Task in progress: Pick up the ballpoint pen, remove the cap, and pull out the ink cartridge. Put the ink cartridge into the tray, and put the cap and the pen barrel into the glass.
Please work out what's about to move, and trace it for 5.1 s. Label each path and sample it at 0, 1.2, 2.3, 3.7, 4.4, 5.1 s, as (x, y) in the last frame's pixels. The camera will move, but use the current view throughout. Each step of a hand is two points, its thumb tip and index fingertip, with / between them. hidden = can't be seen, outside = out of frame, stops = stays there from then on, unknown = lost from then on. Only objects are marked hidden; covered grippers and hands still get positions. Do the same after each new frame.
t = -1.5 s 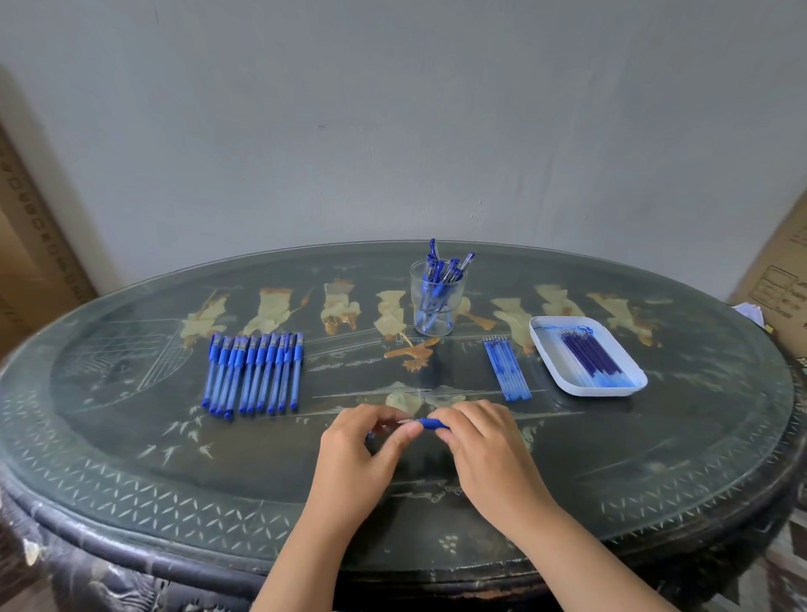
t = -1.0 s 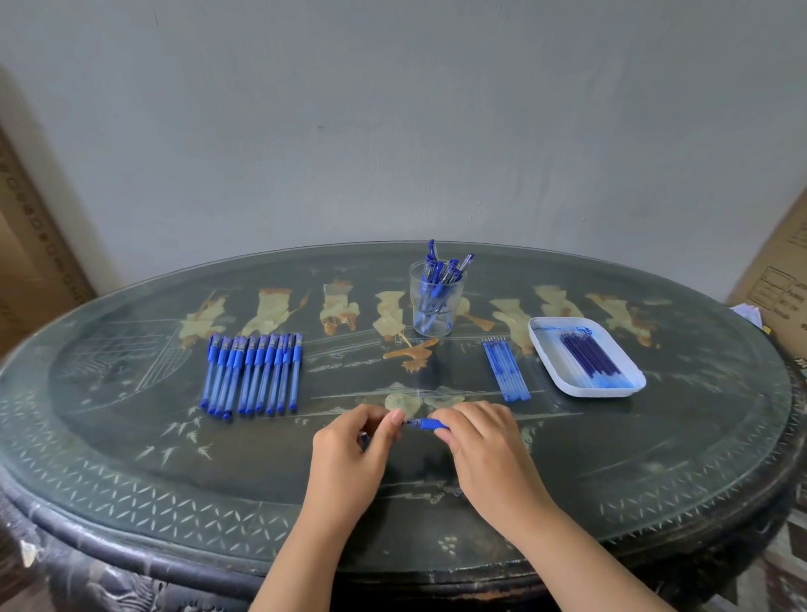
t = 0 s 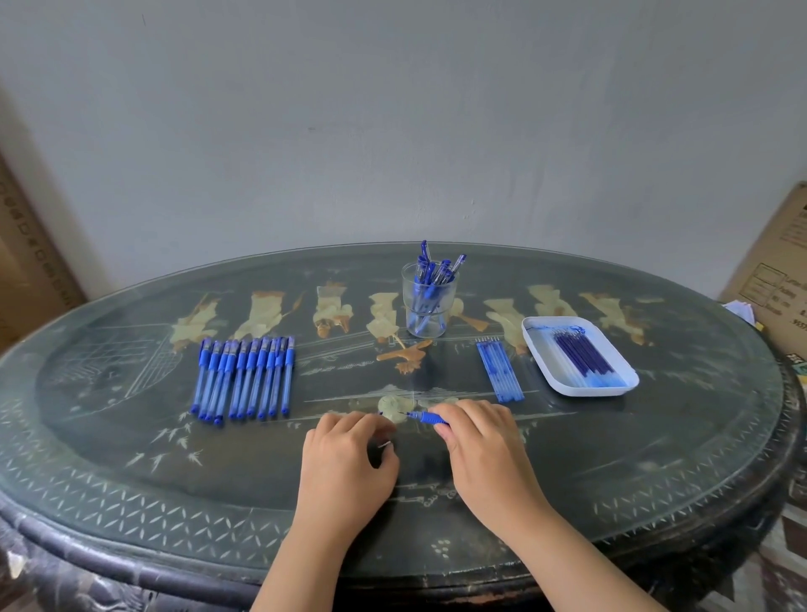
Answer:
blue-grip pen barrel: (441, 420) (415, 409) (330, 370) (337, 370) (337, 372) (353, 384)
empty pale ink cartridge: hidden (430, 336) (487, 350) (493, 372) hidden hidden
full dark blue ink cartridge: hidden hidden hidden hidden (558, 336) (405, 290)
left hand: (387, 462)/(395, 441) (416, 446)/(406, 430) (338, 398)/(332, 389) (343, 399)/(336, 388) (343, 399)/(335, 388) (348, 409)/(346, 398)
right hand: (445, 427)/(434, 419) (418, 372)/(412, 361) (485, 322)/(480, 328) (581, 355)/(578, 360) (577, 351)/(578, 362) (393, 298)/(389, 298)

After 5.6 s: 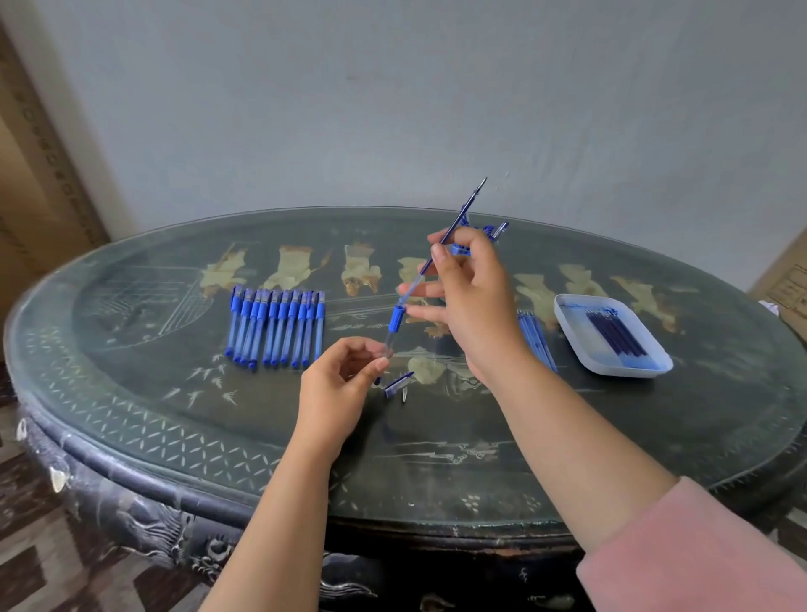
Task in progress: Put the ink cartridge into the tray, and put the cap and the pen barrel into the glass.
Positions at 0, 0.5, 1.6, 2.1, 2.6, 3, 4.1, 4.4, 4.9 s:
blue-grip pen barrel: (390, 341) (391, 340) (387, 341) (364, 355) (375, 352) (403, 362) (413, 374) stops
small metal pen tip: (405, 395) (405, 395) (405, 395) (404, 395) (426, 369) (456, 315) (458, 345) (451, 343) (450, 332)
full dark blue ink cartridge: (445, 238) (439, 232) (399, 290) hidden hidden hidden hidden hidden hidden
left hand: (383, 365)/(384, 355) (382, 367)/(383, 357) (381, 363)/(382, 353) (360, 389)/(361, 377) (370, 380)/(370, 369) (388, 388)/(395, 376) (390, 394)/(405, 382) stops
right hand: (436, 249)/(431, 247) (428, 248)/(422, 246) (391, 304)/(388, 305) (389, 399)/(412, 397) (425, 374)/(435, 379) (461, 324)/(452, 310) (460, 347)/(448, 345) (441, 342)/(446, 346) (442, 345)/(442, 320)

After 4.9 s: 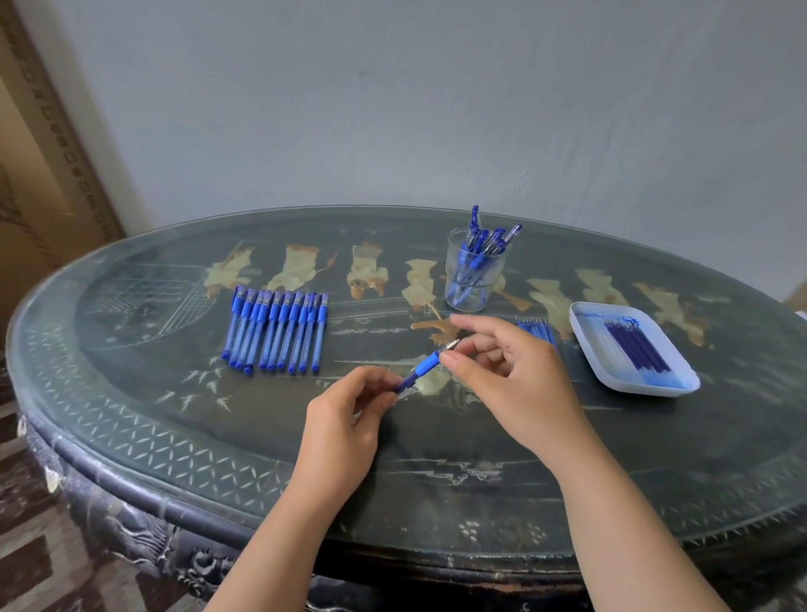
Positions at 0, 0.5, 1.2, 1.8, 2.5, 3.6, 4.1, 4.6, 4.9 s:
blue-grip pen barrel: (411, 380) (410, 378) (407, 378) (384, 362) (408, 375) (403, 375) (467, 251) (476, 228) (461, 256)
clear pen cap with blue clip: (402, 390) (402, 390) (402, 390) (393, 396) (479, 311) (441, 335) (518, 214) (495, 191) hidden
small metal pen tip: (451, 344) (450, 340) (445, 339) (411, 314) (444, 336) hidden hidden hidden hidden
left hand: (386, 403)/(401, 392) (384, 402)/(400, 391) (382, 402)/(397, 391) (367, 390)/(378, 378) (381, 402)/(396, 388) (376, 407)/(390, 392) (358, 353)/(359, 348) stops
right hand: (442, 359)/(443, 331) (430, 348)/(446, 350) (434, 343)/(429, 334) (390, 404)/(379, 383) (478, 315)/(482, 294) (436, 342)/(435, 331) (512, 215)/(517, 200) (492, 191)/(499, 175) (470, 212)/(468, 217)

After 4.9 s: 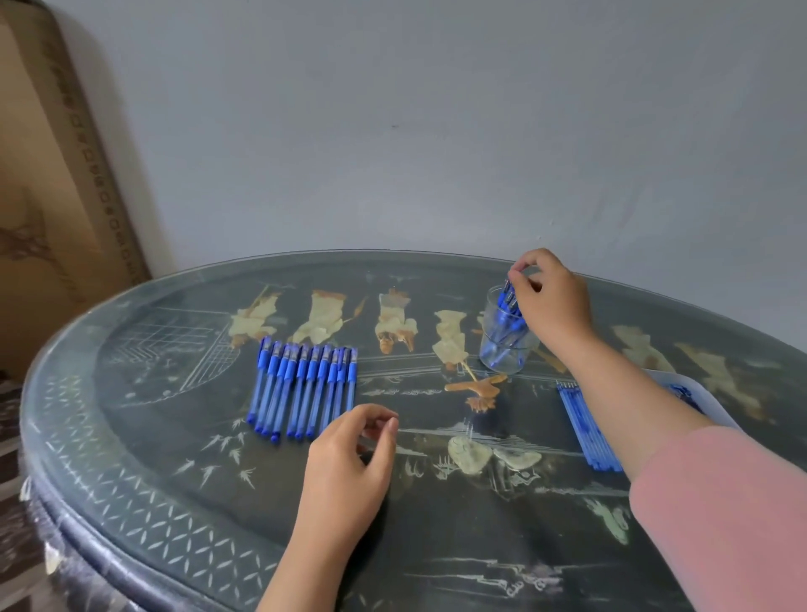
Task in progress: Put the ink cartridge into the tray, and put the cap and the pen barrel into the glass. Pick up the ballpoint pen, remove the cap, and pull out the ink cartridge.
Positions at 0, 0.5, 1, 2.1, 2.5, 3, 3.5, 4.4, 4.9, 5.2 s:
blue-grip pen barrel: (351, 385) (351, 385) (353, 394) (381, 384) (483, 475) (499, 498) (507, 499) (529, 493) stops
clear pen cap with blue clip: hidden hidden (350, 359) (358, 347) (434, 468) (466, 496) (457, 495) (450, 483) hidden hidden
left hand: (392, 429)/(399, 429) (376, 423)/(382, 420) (277, 414)/(282, 405) (289, 421)/(291, 405) (438, 485)/(451, 462) (474, 508)/(471, 493) (465, 503)/(465, 500) (476, 510)/(469, 474) (476, 495)/(469, 502) (497, 522)/(483, 486)
right hand: (515, 274)/(513, 278) (476, 310)/(468, 305) (350, 385)/(361, 396) (379, 389)/(384, 400) (504, 496)/(503, 490) (506, 506)/(496, 502) (502, 512)/(501, 511) (515, 507)/(517, 496) stops

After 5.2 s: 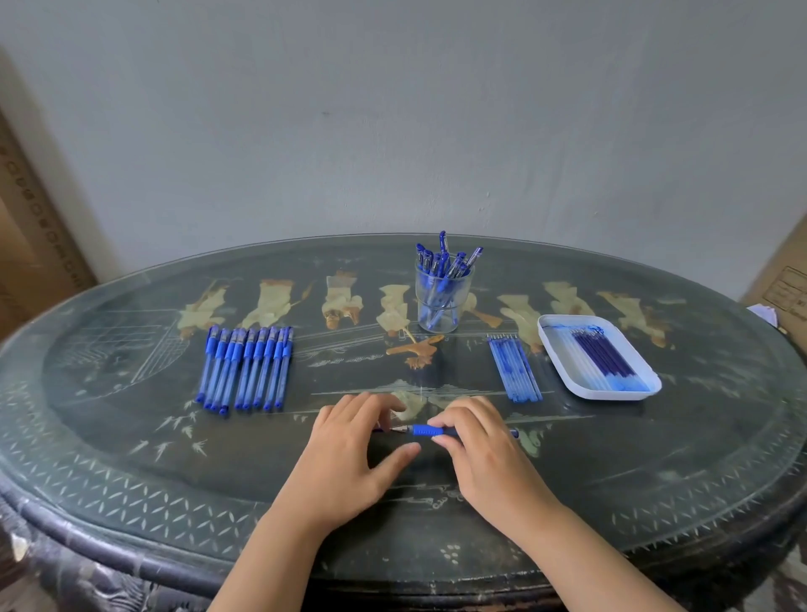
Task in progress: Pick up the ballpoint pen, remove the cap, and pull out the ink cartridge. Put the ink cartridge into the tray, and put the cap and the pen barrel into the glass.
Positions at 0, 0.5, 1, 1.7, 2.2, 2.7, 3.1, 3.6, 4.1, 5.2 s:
blue-grip pen barrel: (454, 432) (452, 428) (450, 428) (460, 420) (463, 421) (465, 421) (468, 406) (430, 402) (423, 403) (335, 357)
small metal pen tip: (401, 429) (404, 424) (399, 423) (377, 420) (376, 431) (384, 435) stops
empty pale ink cartridge: hidden hidden hidden hidden hidden hidden hidden (448, 338) (482, 312) (499, 365)
left hand: (415, 447)/(407, 423) (408, 421)/(403, 416) (417, 445)/(408, 400) (374, 433)/(376, 427) (370, 435)/(382, 434) (379, 436)/(394, 429) (377, 422)/(374, 399) (437, 442)/(428, 430) (422, 444)/(413, 425) (355, 384)/(346, 374)
right hand: (438, 440)/(436, 430) (441, 438)/(438, 426) (441, 438)/(436, 426) (454, 430)/(447, 416) (452, 431)/(447, 420) (452, 431)/(447, 420) (454, 407)/(450, 396) (434, 384)/(438, 375) (509, 264)/(504, 270) (476, 348)/(491, 349)

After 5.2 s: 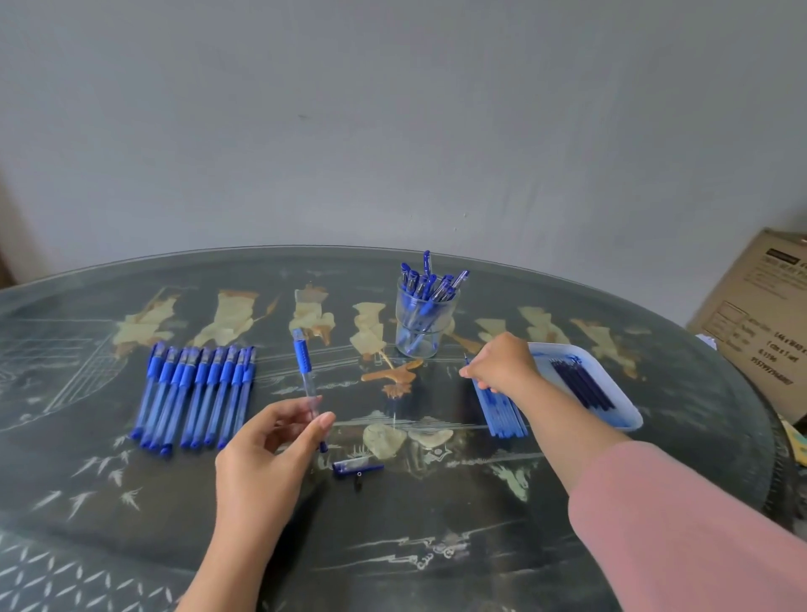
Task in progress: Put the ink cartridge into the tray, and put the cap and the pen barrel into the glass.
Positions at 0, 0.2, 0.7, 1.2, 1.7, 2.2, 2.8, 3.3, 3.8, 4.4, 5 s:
blue-grip pen barrel: (310, 389) (312, 390) (311, 390) (305, 389) (281, 398) (295, 401) (304, 402) (302, 400) (309, 419) (317, 421) (309, 423)
full dark blue ink cartridge: hidden hidden hidden hidden hidden hidden (573, 378) (565, 332) (384, 295) (332, 310) (317, 362)
left hand: (332, 421)/(322, 409) (334, 422)/(323, 410) (331, 422)/(323, 409) (328, 423)/(321, 409) (302, 431)/(295, 414) (315, 435)/(309, 420) (323, 436)/(319, 418) (318, 439)/(314, 417) (315, 455)/(315, 435) (318, 458)/(320, 437) (314, 457)/(312, 435)
right hand: (458, 376)/(473, 377) (459, 379)/(472, 378) (468, 371)/(477, 372) (456, 417)/(466, 412) (419, 467)/(422, 463) (599, 392)/(589, 400) (591, 408)/(592, 399) (559, 355)/(555, 349) (364, 325)/(355, 320) (327, 351)/(321, 351) (355, 403)/(349, 392)

